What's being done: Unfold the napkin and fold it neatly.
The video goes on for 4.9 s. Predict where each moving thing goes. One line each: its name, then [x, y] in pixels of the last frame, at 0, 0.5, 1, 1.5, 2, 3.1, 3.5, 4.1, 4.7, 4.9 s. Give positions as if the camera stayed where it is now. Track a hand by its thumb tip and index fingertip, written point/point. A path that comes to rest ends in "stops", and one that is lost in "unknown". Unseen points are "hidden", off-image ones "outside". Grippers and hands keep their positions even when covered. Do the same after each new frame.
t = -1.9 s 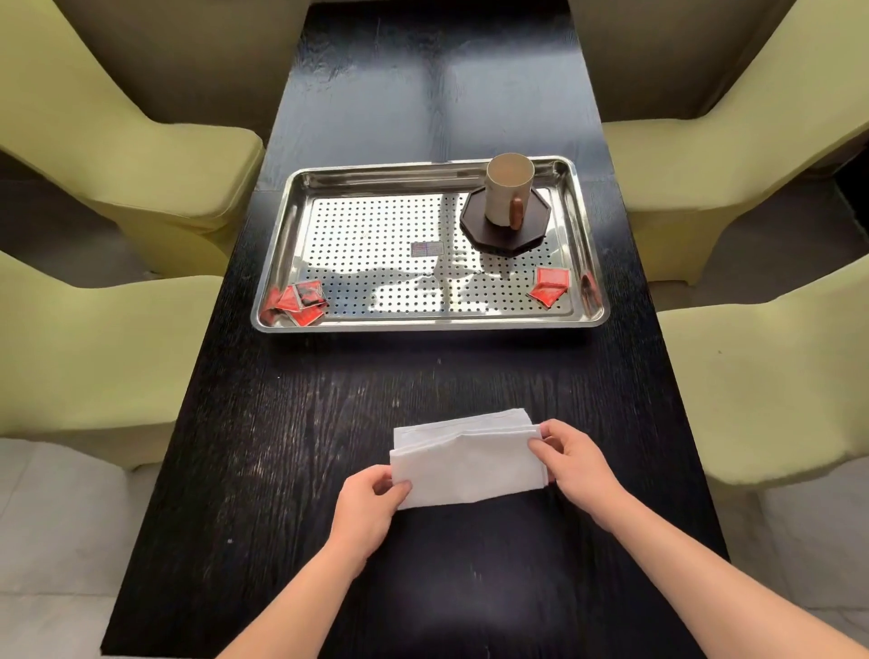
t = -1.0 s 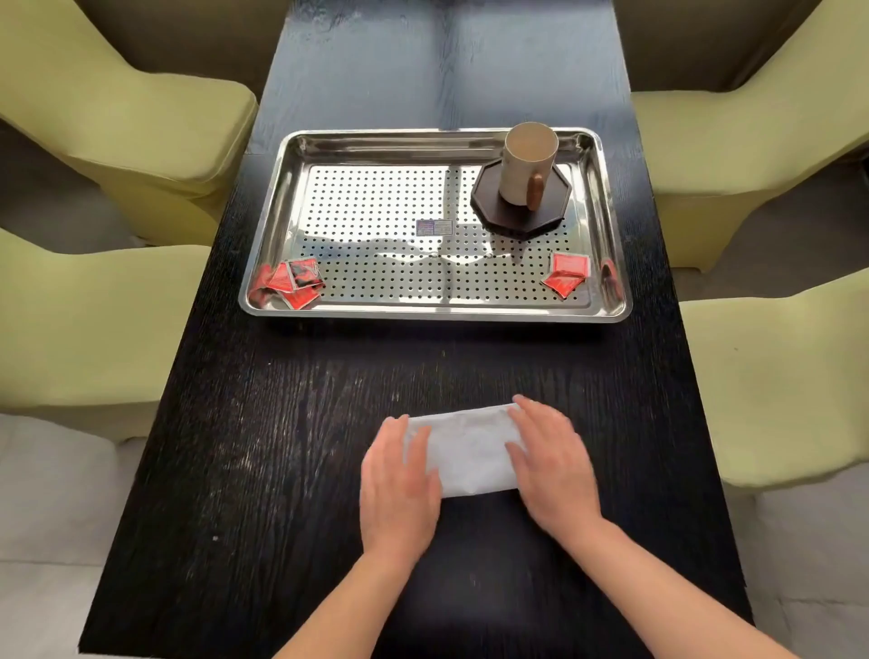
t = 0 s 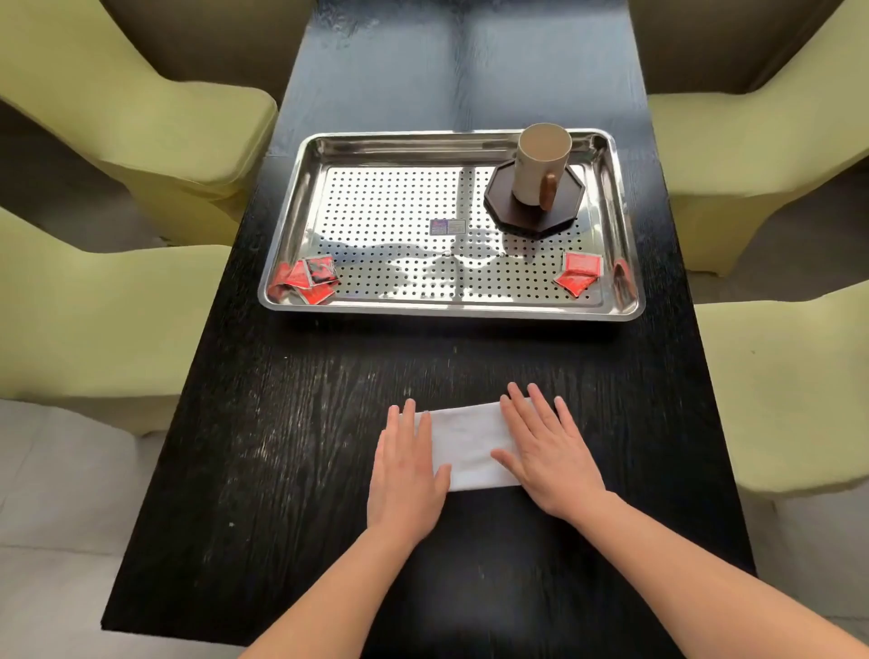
white cloth napkin: [468, 446] [482, 456] [485, 462] [515, 467] [564, 447] [557, 433] [555, 429] [549, 447] [527, 454] [517, 452]
left hand: [447, 459]/[423, 409] [421, 461]/[383, 455] [423, 464]/[420, 472] [461, 447]/[457, 456] [521, 445]/[521, 449] [539, 460]/[520, 407] [533, 460]/[520, 407] [524, 465]/[498, 409] [418, 447]/[389, 404] [390, 427]/[358, 390]
right hand: [497, 446]/[507, 395] [501, 464]/[496, 430] [478, 459]/[487, 424] [559, 453]/[549, 422] [567, 456]/[556, 431] [550, 457]/[559, 425] [524, 453]/[539, 397] [550, 454]/[565, 415] [535, 461]/[560, 456] [530, 466]/[554, 463]

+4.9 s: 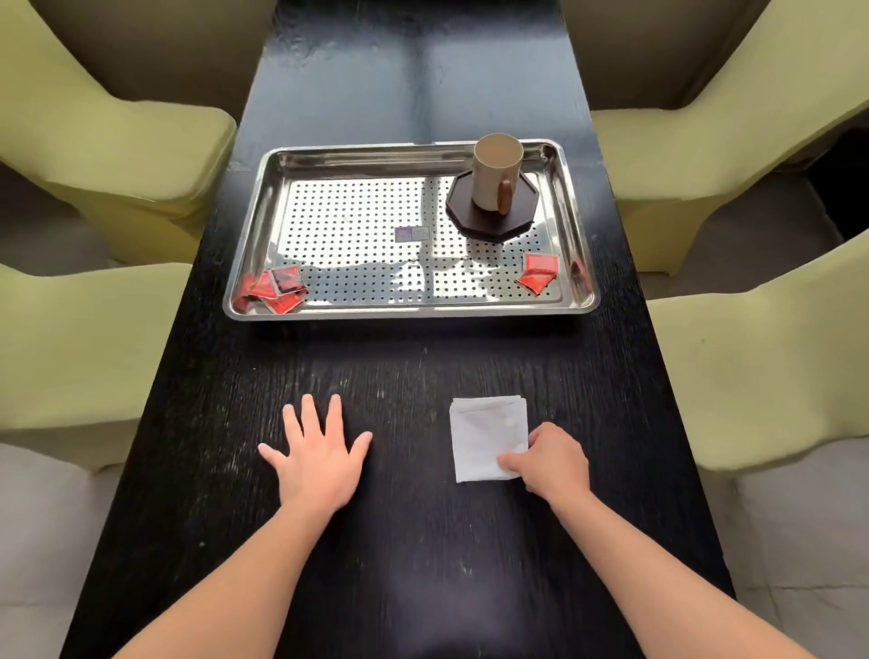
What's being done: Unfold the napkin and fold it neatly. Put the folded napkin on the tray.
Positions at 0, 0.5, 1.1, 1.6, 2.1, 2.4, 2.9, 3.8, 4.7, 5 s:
white cloth napkin: [487, 438] [429, 363] [318, 203] [305, 202] [298, 349] stops
perforated steel tray: [411, 231] [411, 231] [411, 231] [411, 231] [411, 231] [411, 231] [415, 234] [416, 266] [417, 387] [416, 391]
left hand: [363, 430]/[330, 397] [313, 388]/[279, 370] [315, 396]/[285, 379] [316, 396]/[284, 375] [315, 396]/[284, 377] [317, 394]/[282, 373] [292, 310]/[296, 322] [296, 357]/[299, 364] [270, 528]/[282, 522] [267, 531]/[279, 527]
right hand: [504, 459]/[527, 454] [438, 364]/[450, 366] [337, 210]/[341, 214] [338, 208]/[339, 205] [362, 244]/[361, 234] [439, 287]/[442, 286] [492, 310]/[492, 317] [498, 354]/[497, 356] [525, 510]/[522, 509] [520, 517]/[518, 518]

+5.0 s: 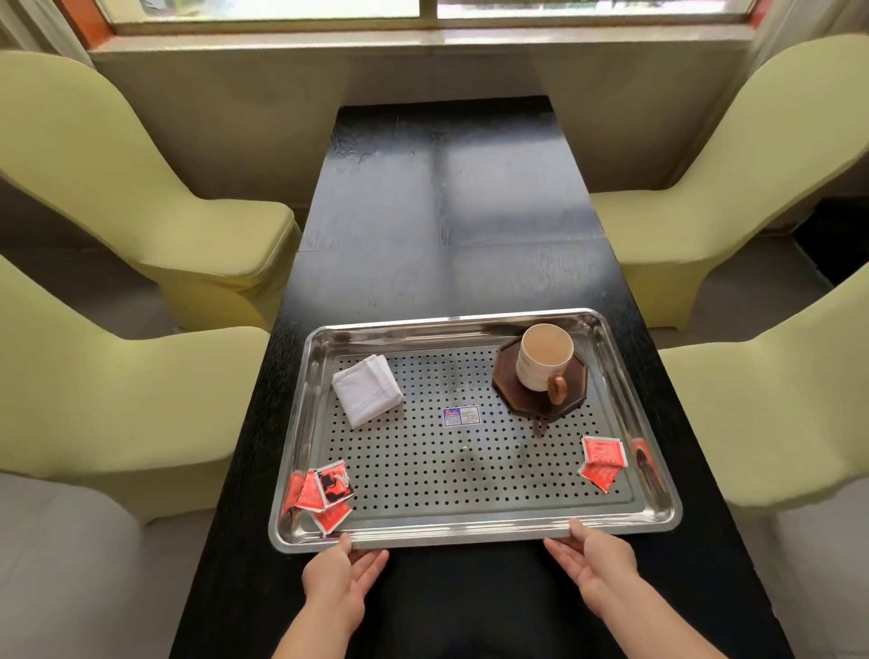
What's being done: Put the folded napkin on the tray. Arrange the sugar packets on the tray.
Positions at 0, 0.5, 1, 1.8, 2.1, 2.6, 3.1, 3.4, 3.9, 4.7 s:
red and black sugar packet: [334, 482] [334, 482] [343, 478] [447, 488] [450, 492] [451, 502] [455, 498] [455, 498] [440, 504] [440, 503]
red sugar packet: [311, 492] [311, 492] [356, 483] [425, 470] [426, 467] [437, 481] [427, 488] [426, 499] [419, 499] [421, 504]
red sugar packet: [604, 452] [604, 452] [598, 440] [507, 468] [505, 474] [468, 472] [475, 468] [474, 470] [464, 480] [462, 480]
red sugar packet: [599, 476] [599, 476] hidden hidden [501, 494] [475, 493] [483, 489] [484, 491] [471, 504] [475, 500]
left hand: [350, 540]/[357, 540] [314, 503]/[311, 500] [356, 487]/[341, 454] [447, 497]/[442, 464] [431, 491]/[431, 459] [432, 492]/[429, 458] [433, 491]/[429, 464] [417, 492]/[415, 466] [416, 496]/[415, 469] [339, 466]/[321, 424]
right hand: [566, 527]/[564, 529] [567, 494]/[567, 502] [580, 460]/[582, 423] [508, 496]/[493, 468] [511, 478]/[508, 454] [489, 484]/[488, 463] [494, 477]/[493, 477] [486, 487]/[487, 471] [484, 490]/[478, 480] [395, 384]/[403, 373]

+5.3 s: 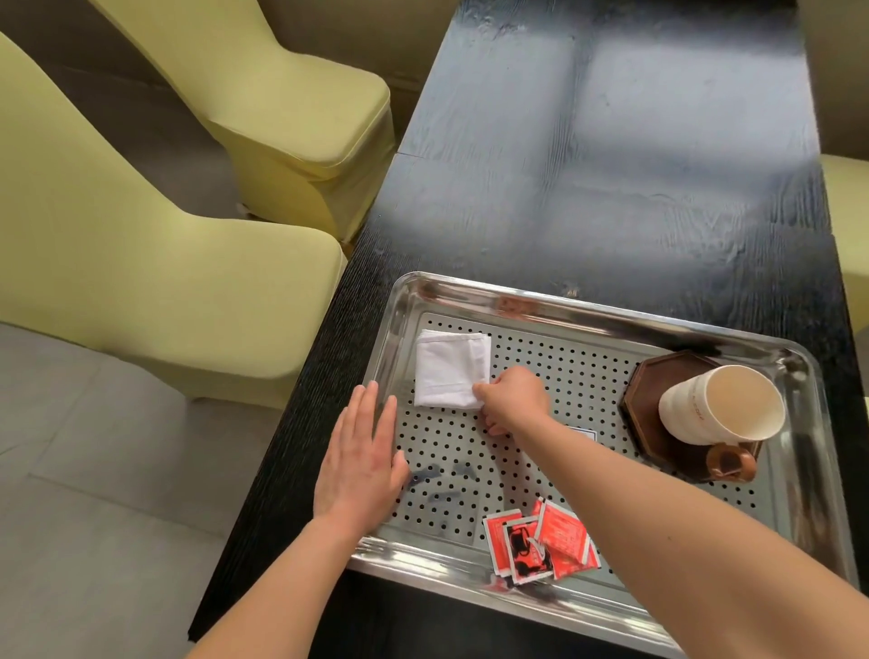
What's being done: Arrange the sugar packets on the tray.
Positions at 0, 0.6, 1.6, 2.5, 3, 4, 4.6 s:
white cloth napkin: [451, 368] [439, 333] [429, 333] [434, 335] stops
left hand: [398, 452]/[383, 394] [399, 458]/[386, 403] [398, 462]/[389, 409] [399, 462]/[390, 411] [400, 462]/[390, 412] [436, 472]/[431, 414] [624, 446]/[601, 406]
right hand: [485, 390]/[489, 405] [459, 355]/[467, 371] [407, 354]/[411, 309] [440, 352]/[463, 309] [466, 354]/[481, 345] [586, 442]/[589, 436] [763, 476]/[766, 461]

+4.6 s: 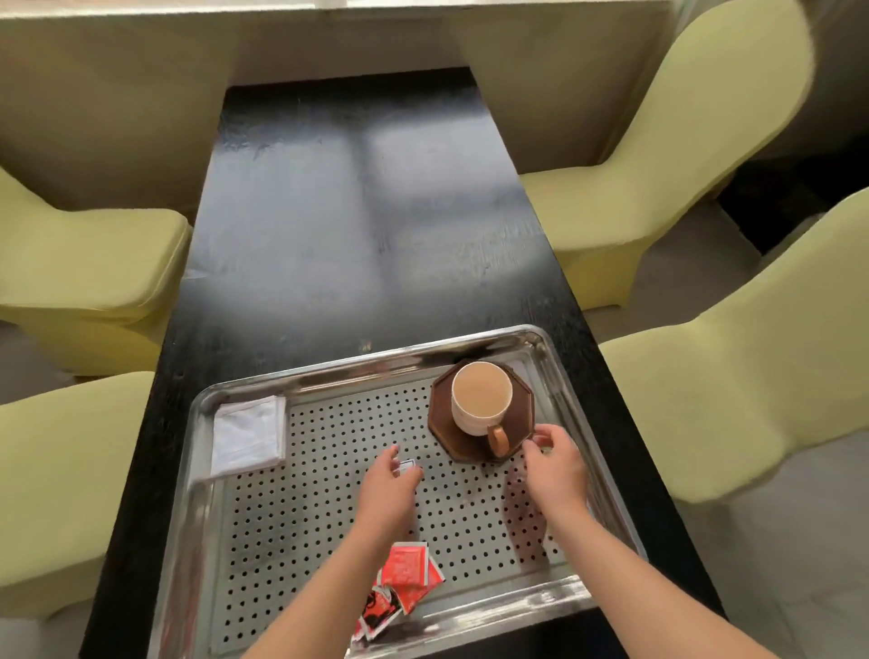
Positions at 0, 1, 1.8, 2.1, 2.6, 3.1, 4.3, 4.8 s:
beige mug with brown handle: [481, 398] [481, 398] [481, 398] [481, 398] [481, 398] [498, 393] [506, 385] [506, 385]
dark octagonal saucer: [481, 413] [496, 408] stops
left hand: [417, 466]/[399, 438] [466, 444]/[460, 411] [466, 437]/[442, 407] [463, 441]/[467, 408] [470, 441]/[482, 414] [469, 443]/[476, 414] [390, 473]/[387, 444] [369, 586]/[342, 565]
right hand: [527, 440]/[530, 425] [557, 434]/[554, 411] [554, 434]/[552, 409] [553, 433]/[550, 409] [560, 428]/[553, 405] [525, 433]/[531, 411] [518, 451]/[522, 456] [394, 582]/[397, 538]

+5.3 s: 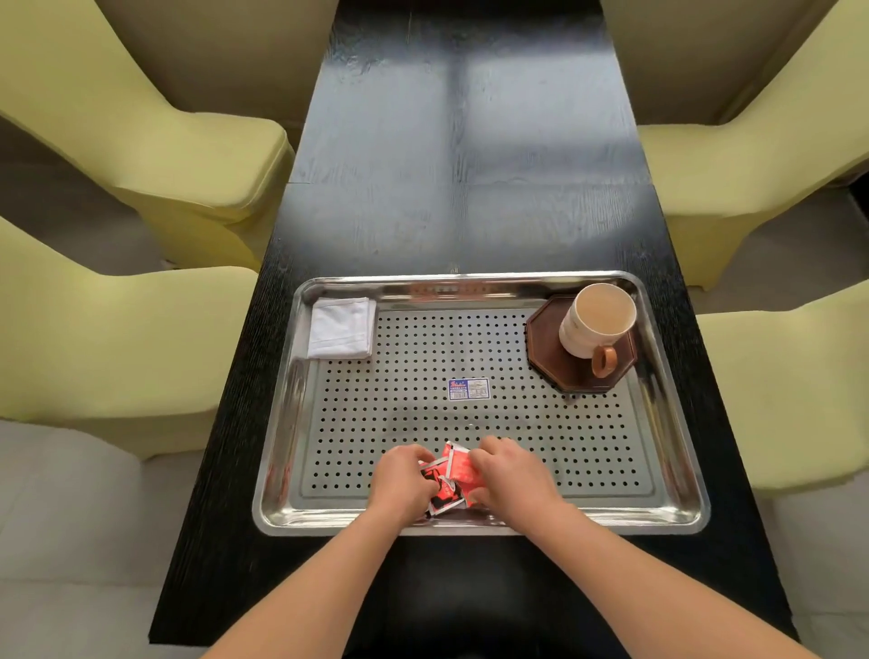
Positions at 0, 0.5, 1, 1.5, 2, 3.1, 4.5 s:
red and black sugar packet: [443, 492] [423, 475] [421, 481] [417, 474] [402, 476] [394, 471] [397, 471]
red sugar packet: [462, 467] [509, 457] [508, 443] [498, 466] [487, 491] [491, 489] [516, 463]
red sugar packet: [463, 474] [454, 459] [454, 459] [453, 459] [455, 459] [465, 474] hidden
left hand: [436, 484]/[432, 455] [409, 473]/[418, 455] [406, 477]/[415, 459] [403, 467]/[412, 455] [398, 484]/[404, 476] [385, 467]/[386, 449] [388, 470]/[388, 434]
right hand: [471, 484]/[472, 463] [517, 458]/[518, 442] [476, 485]/[470, 469] [465, 482]/[467, 465] [503, 479]/[491, 483] [481, 465]/[464, 469] [459, 480]/[441, 481]

